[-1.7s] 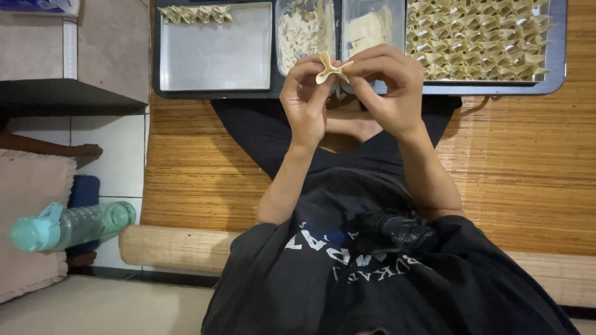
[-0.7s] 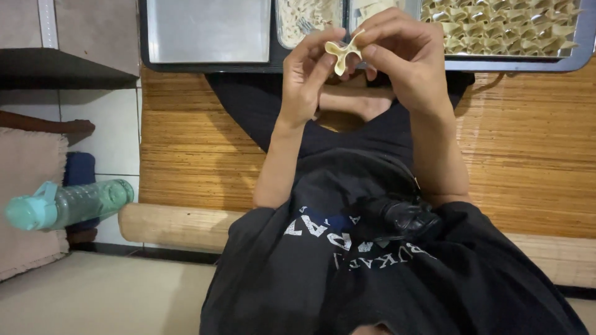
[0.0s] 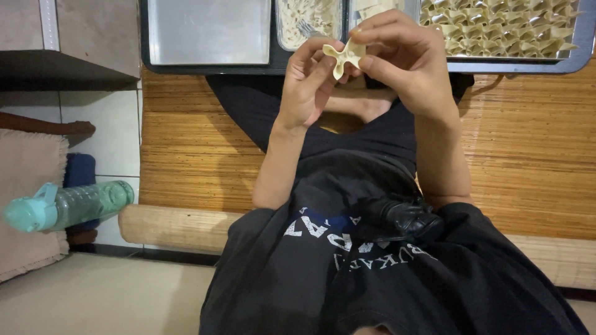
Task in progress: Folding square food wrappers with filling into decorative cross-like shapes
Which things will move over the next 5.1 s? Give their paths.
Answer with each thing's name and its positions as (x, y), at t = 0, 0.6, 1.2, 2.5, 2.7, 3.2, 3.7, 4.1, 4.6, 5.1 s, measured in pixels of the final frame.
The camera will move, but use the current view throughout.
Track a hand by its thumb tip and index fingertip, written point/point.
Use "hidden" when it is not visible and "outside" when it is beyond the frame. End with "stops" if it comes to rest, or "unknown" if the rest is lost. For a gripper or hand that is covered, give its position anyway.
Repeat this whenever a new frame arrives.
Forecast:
cross-shaped folded dumpling: (343, 57) (337, 48) (346, 61) (346, 57) (341, 51) (358, 67) (357, 72) (346, 59) (359, 66) (361, 70)
left hand: (332, 61)/(335, 47) (323, 55)/(330, 41) (335, 67)/(339, 54) (344, 68)/(339, 57) (340, 65)/(334, 54) (356, 76)/(349, 61) (357, 78)/(350, 69) (346, 71)/(339, 62) (358, 75)/(350, 63) (358, 77)/(353, 70)
right hand: (363, 61)/(362, 38) (358, 61)/(360, 46) (355, 76)/(364, 55) (358, 66)/(370, 48) (343, 78)/(358, 54) (358, 71)/(363, 58) (359, 73)/(362, 64) (348, 77)/(359, 57) (361, 67)/(362, 55) (360, 69)/(364, 60)

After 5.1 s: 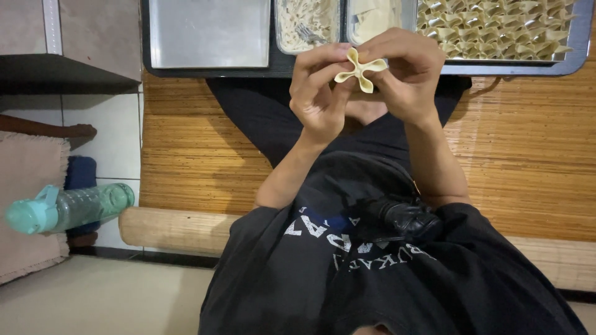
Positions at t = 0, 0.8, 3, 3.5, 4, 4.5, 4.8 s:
cross-shaped folded dumpling: (359, 70) (350, 65) (332, 52) (338, 53) (348, 65) stops
left hand: (357, 77)/(351, 70) (349, 72)/(344, 56) (332, 57)/(329, 50) (336, 57)/(334, 49) (348, 70)/(344, 59) (346, 64)/(342, 54) (346, 64)/(343, 54)

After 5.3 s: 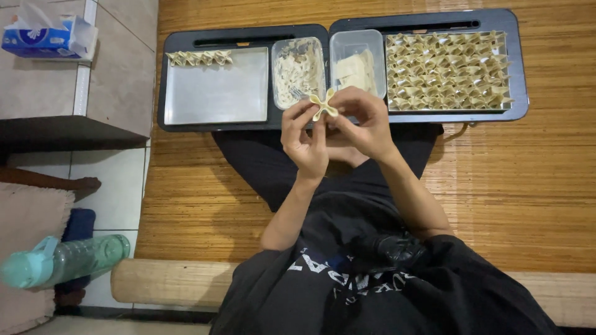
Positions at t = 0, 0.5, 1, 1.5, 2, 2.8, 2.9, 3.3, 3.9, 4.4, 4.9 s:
left hand: (323, 110)/(320, 104) (322, 113)/(320, 103) (334, 117)/(329, 110) (323, 119)/(324, 108) (330, 117)/(326, 108) (319, 114)/(320, 104) (321, 112)/(319, 102) (328, 114)/(328, 104) (322, 110)/(320, 103) (331, 113)/(326, 101) (323, 117)/(318, 109)

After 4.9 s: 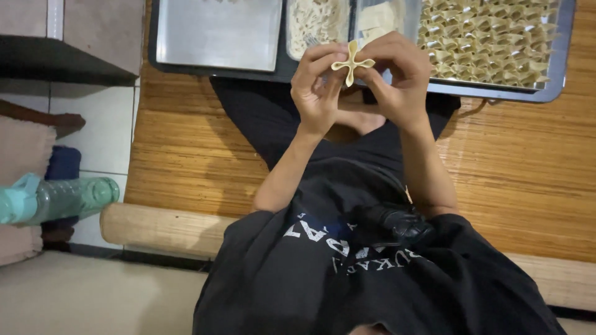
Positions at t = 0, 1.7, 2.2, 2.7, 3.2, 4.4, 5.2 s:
cross-shaped folded dumpling: (352, 63) outside outside stops
left hand: (350, 68)/(346, 58) (244, 76)/(237, 63) (252, 69)/(246, 55) (311, 44)/(311, 30) (356, 38)/(362, 22) outside outside
right hand: (354, 69)/(359, 58) outside outside outside outside outside outside

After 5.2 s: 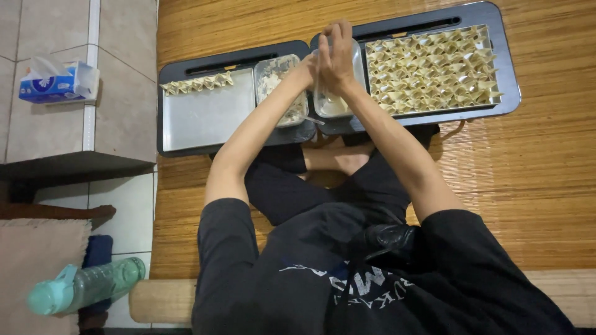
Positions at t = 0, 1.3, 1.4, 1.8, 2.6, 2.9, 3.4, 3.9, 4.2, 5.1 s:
square yellow wrapper: hidden hidden hidden (287, 35) (310, 62) (322, 70) (324, 90) (282, 119) (273, 122) (269, 126)
square yellow wrapper: hidden hidden hidden hidden hidden hidden (329, 86) (336, 75) (336, 83) (336, 83)
left hand: (335, 73)/(330, 74) (319, 71)/(320, 76) (320, 60)/(320, 66) (276, 34)/(276, 26) (300, 59)/(303, 50) (313, 67)/(314, 59) (316, 87)/(315, 83) (274, 121)/(269, 110) (270, 129)/(260, 115) (271, 133)/(258, 118)
right hand: (322, 36)/(323, 35) (324, 36)/(323, 31) (324, 37)/(323, 33) (319, 39)/(320, 36) (311, 64)/(312, 58) (338, 31)/(326, 32) (334, 82)/(327, 73) (342, 70)/(342, 57) (336, 69)/(345, 63) (313, 123)/(309, 115)

